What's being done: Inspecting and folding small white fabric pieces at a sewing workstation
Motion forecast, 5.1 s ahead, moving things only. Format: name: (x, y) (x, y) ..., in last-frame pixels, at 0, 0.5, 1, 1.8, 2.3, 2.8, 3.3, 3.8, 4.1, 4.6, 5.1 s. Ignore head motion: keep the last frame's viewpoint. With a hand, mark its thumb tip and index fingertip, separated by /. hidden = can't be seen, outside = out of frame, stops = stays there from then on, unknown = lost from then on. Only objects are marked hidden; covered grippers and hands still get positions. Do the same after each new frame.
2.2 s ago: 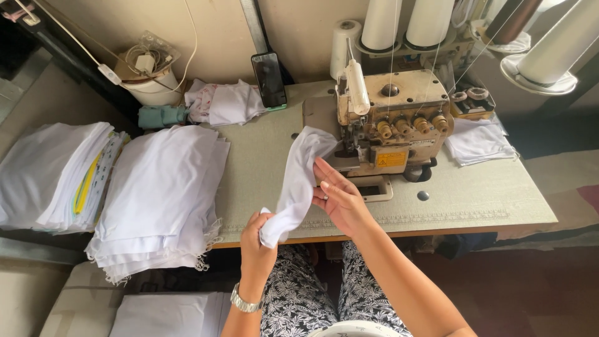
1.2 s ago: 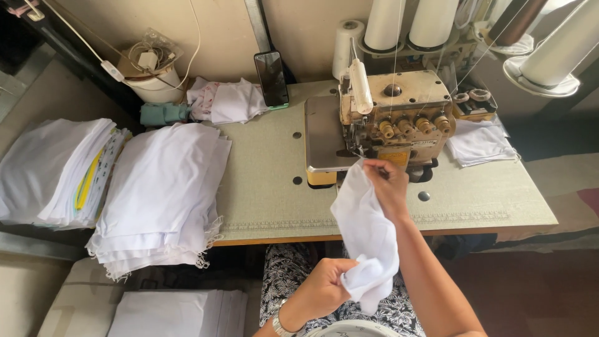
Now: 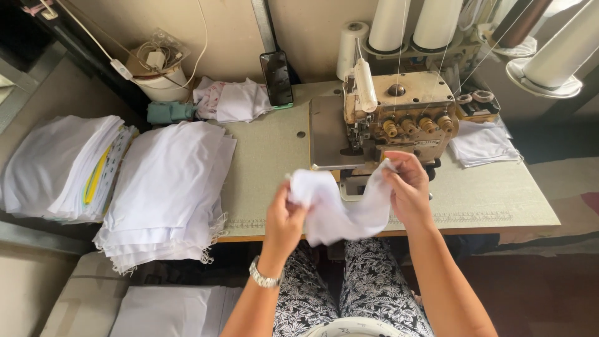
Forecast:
white fabric piece: (337, 213) (333, 195) (335, 194) (339, 199) (335, 201) (324, 193) (321, 190) (332, 220) (331, 243) (323, 224) (280, 278)
left hand: (308, 204)/(307, 185) (351, 183)/(356, 175) (319, 168)/(319, 165) (310, 168)/(307, 170) (302, 176)/(306, 170) (275, 174)/(283, 171) (258, 179)/(277, 180) (267, 233)/(242, 231) (246, 215)/(257, 214) (227, 238)/(231, 242) (199, 292)/(184, 289)
right hand: (380, 172)/(384, 152) (363, 172)/(361, 158) (360, 188)/(357, 180) (362, 180)/(363, 179) (356, 193)/(361, 181) (379, 183)/(370, 189) (384, 174)/(382, 175) (433, 200)/(424, 190) (428, 195)/(415, 188) (434, 185)/(426, 182) (399, 229)/(395, 235)

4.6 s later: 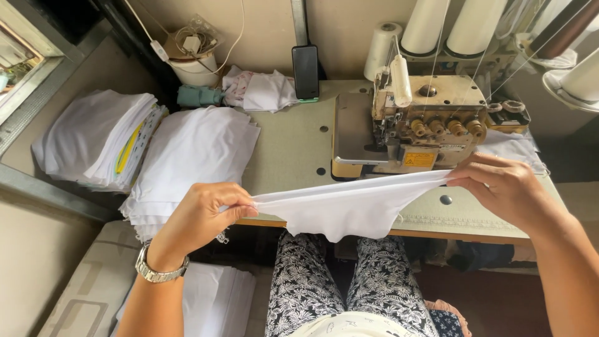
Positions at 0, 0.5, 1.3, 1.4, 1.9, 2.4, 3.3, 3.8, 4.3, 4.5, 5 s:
white fabric piece: (346, 206) (290, 246) (285, 170) (281, 167) (265, 172) stops
left hand: (255, 210)/(257, 214) (228, 253)/(216, 248) (294, 188)/(288, 167) (286, 183)/(280, 165) (210, 223)/(210, 219) (195, 213)/(204, 205) (200, 200)/(209, 203) (197, 204)/(196, 207) (208, 210)/(211, 210) (211, 211)/(213, 212) (218, 208)/(223, 207)
right hand: (456, 183)/(449, 179) (421, 217)/(417, 221) (295, 194)/(289, 190) (287, 191)/(282, 185) (218, 195)/(206, 186) (210, 182)/(212, 187) (229, 176)/(226, 178) (239, 198)/(226, 181) (232, 185)/(234, 170) (231, 181)/(235, 173) (236, 166)/(238, 164)

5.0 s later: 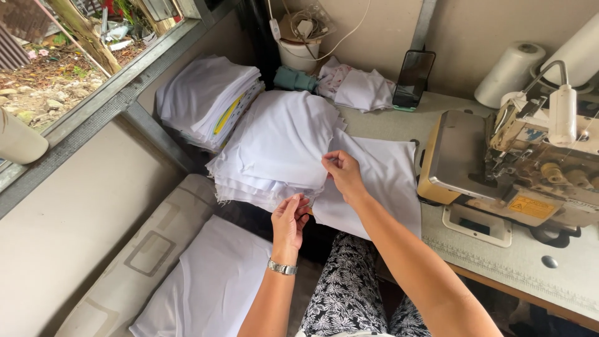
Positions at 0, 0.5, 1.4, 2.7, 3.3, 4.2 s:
white fabric piece: (283, 139) (292, 144) (431, 239) (453, 214) (416, 199) (456, 194)
left hand: (299, 195)/(302, 195) (283, 169)/(285, 170) (460, 216)/(446, 219) (456, 97)/(463, 112) (466, 157)/(465, 158) (504, 206)/(484, 177)
right hand: (323, 159)/(325, 158) (328, 159)/(327, 155) (455, 203)/(456, 194) (559, 263)/(541, 250) (459, 209)/(460, 197) (490, 207)/(513, 188)

